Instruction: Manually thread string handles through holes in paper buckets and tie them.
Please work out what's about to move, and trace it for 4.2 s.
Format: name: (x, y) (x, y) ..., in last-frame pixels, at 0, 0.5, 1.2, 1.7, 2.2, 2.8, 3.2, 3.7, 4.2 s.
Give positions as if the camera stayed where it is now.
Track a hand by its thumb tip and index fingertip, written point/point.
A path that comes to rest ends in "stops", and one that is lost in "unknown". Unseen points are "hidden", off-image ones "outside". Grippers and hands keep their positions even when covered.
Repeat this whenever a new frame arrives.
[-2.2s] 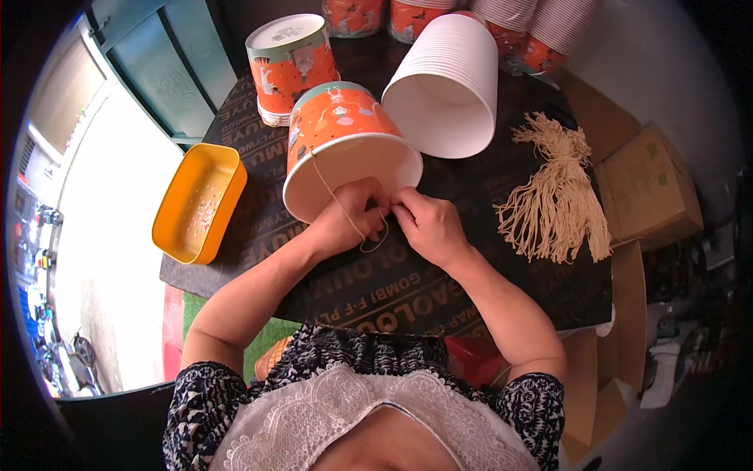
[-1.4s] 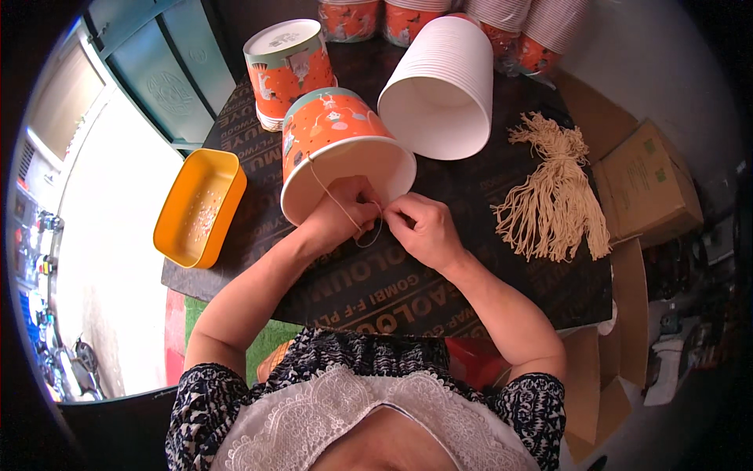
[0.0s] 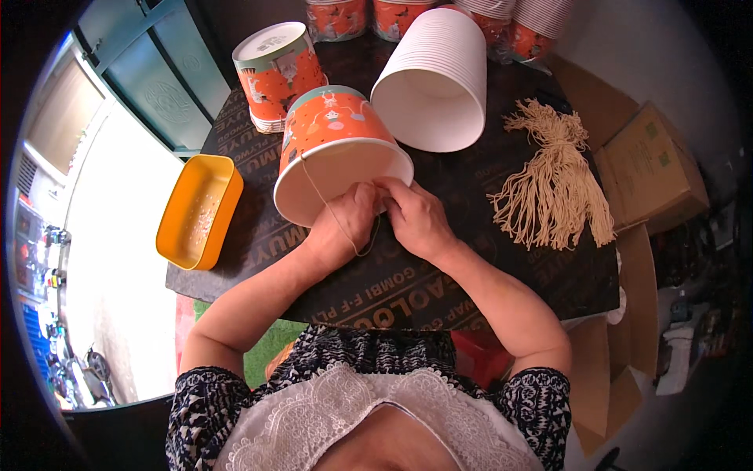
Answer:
beige string handle: (335, 217) (334, 216) (335, 215) (336, 215) (343, 207) stops
right hand: (390, 198)/(380, 179) (388, 201)/(386, 195) (386, 213)/(387, 208) (387, 227)/(393, 230) (387, 219)/(388, 218) (390, 216)/(390, 215) (389, 215)/(387, 212) (388, 211)/(388, 209) (377, 225)/(378, 214)

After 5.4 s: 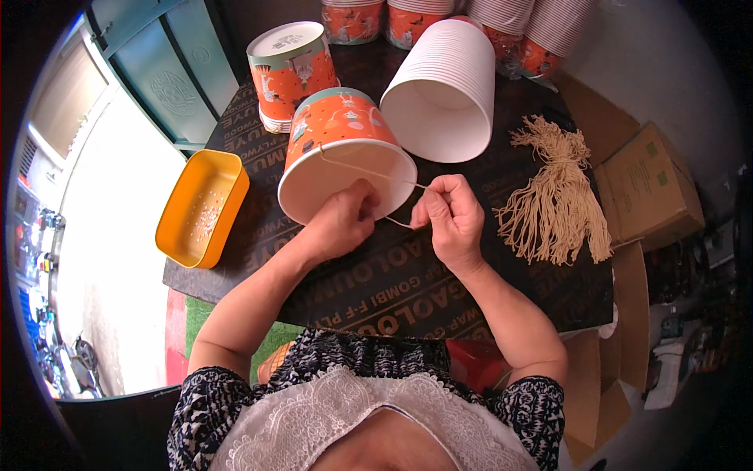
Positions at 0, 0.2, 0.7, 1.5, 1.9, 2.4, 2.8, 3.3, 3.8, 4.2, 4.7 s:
beige string handle: (406, 184) (383, 209) (404, 184) (361, 221) (361, 221) (357, 212) (366, 210) stops
left hand: (367, 221)/(371, 209) (371, 220)/(373, 217) (372, 211)/(372, 219) (369, 204)/(370, 212) (370, 211)/(372, 213) (374, 210)/(373, 210) (383, 206)/(383, 208) (388, 208)/(389, 207) (379, 209)/(385, 202) (379, 204)/(381, 199) (382, 215)/(383, 213)
right hand: (426, 191)/(425, 197) (410, 213)/(414, 218) (424, 191)/(424, 192) (400, 214)/(405, 214) (388, 223)/(392, 222) (391, 223)/(395, 221) (396, 210)/(402, 209) (401, 207)/(406, 205) stops

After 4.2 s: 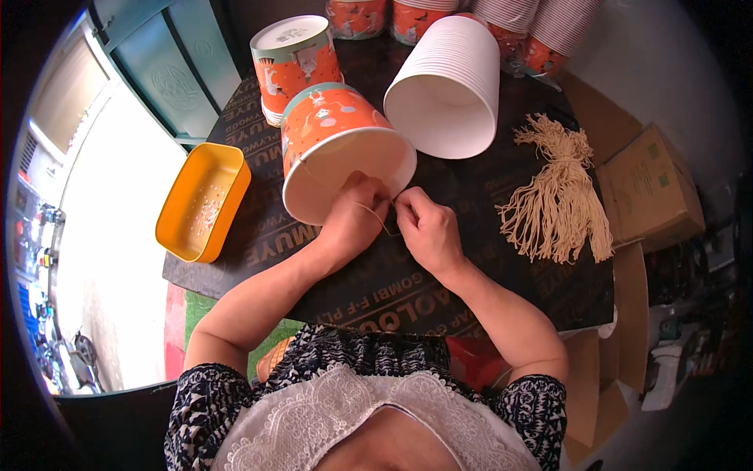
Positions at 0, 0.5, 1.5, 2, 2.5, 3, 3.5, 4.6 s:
left hand: (381, 200)/(383, 195) (384, 211)/(385, 208) (385, 209)/(388, 212) (386, 210)/(385, 210) (388, 213)/(385, 211) (387, 212)/(385, 212) (384, 214)/(385, 211) (386, 205)/(378, 205)

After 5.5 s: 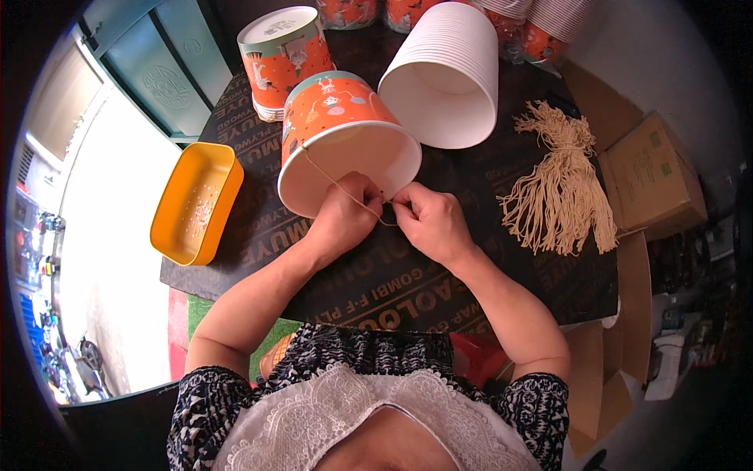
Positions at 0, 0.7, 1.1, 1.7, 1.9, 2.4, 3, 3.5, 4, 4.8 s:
orange printed paper bucket: (346, 142) (340, 140) (342, 137) (364, 113) (347, 112) (313, 128) (311, 129) (313, 132) (296, 126) (300, 165)
beige string handle: (361, 204) (362, 198) (362, 187) (381, 196) (372, 213) (341, 237) (347, 229) (330, 227) (339, 241) (336, 270)
left hand: (376, 202)/(375, 201) (371, 194)/(362, 196) (371, 195)/(365, 195) (270, 214)/(288, 239) (215, 171)/(276, 160) (204, 169)/(263, 136) (202, 177)/(259, 141) (196, 156)/(261, 132) (204, 160)/(255, 132) unknown
right hand: (398, 204)/(400, 200) (398, 212)/(396, 209) (396, 183)/(407, 191) (419, 158)/(415, 178) (410, 163)/(402, 181) (377, 186)/(372, 208) (358, 198)/(362, 211) (361, 215)/(361, 205) (397, 222)/(392, 203) (390, 257)/(351, 209)

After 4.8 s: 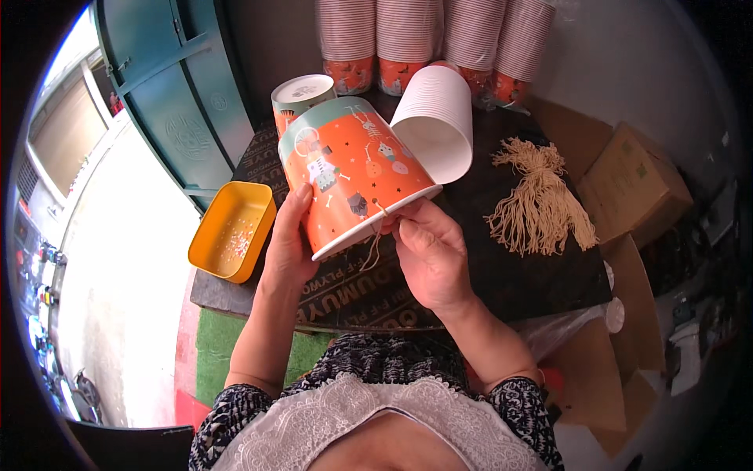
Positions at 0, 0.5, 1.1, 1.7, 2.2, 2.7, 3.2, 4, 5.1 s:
orange printed paper bucket: (354, 173) (358, 176) (343, 173) (314, 160) (320, 121) (245, 110) (230, 92) (285, 74) (305, 101)
beige string handle: (376, 241) (380, 243) (394, 221) (368, 228) (368, 203) (286, 189) (250, 137) (302, 116) (313, 149)
right hand: (412, 226)/(384, 202) (395, 215)/(386, 202) (404, 220)/(404, 232) (405, 202)/(421, 150) (385, 144)/(382, 101) (362, 152)/(370, 105) (432, 196)/(422, 187) (418, 220)/(407, 226) (418, 223)/(409, 231)

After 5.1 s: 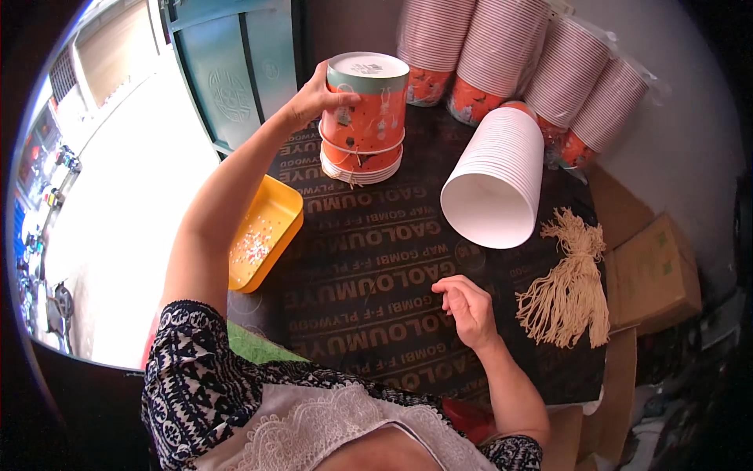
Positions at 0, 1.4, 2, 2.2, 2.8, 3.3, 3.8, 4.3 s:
orange printed paper bucket: (365, 105) (363, 120) (363, 122) (362, 123) (362, 124) (366, 125) (368, 124) (362, 123)
beige string handle: (359, 159) (355, 173) stops
left hand: (359, 99)/(343, 64) (374, 100)/(336, 57) (375, 103)/(336, 60) (374, 104)/(337, 63) (380, 97)/(341, 65) (418, 98)/(393, 71) (410, 91)/(382, 76) (432, 162)/(426, 146)
right hand: (450, 288)/(437, 289) (447, 288)/(435, 292) (444, 289)/(435, 290) (446, 288)/(435, 292) (445, 287)/(434, 290) (446, 292)/(437, 293) (446, 291)/(436, 293) (506, 246)/(515, 243)

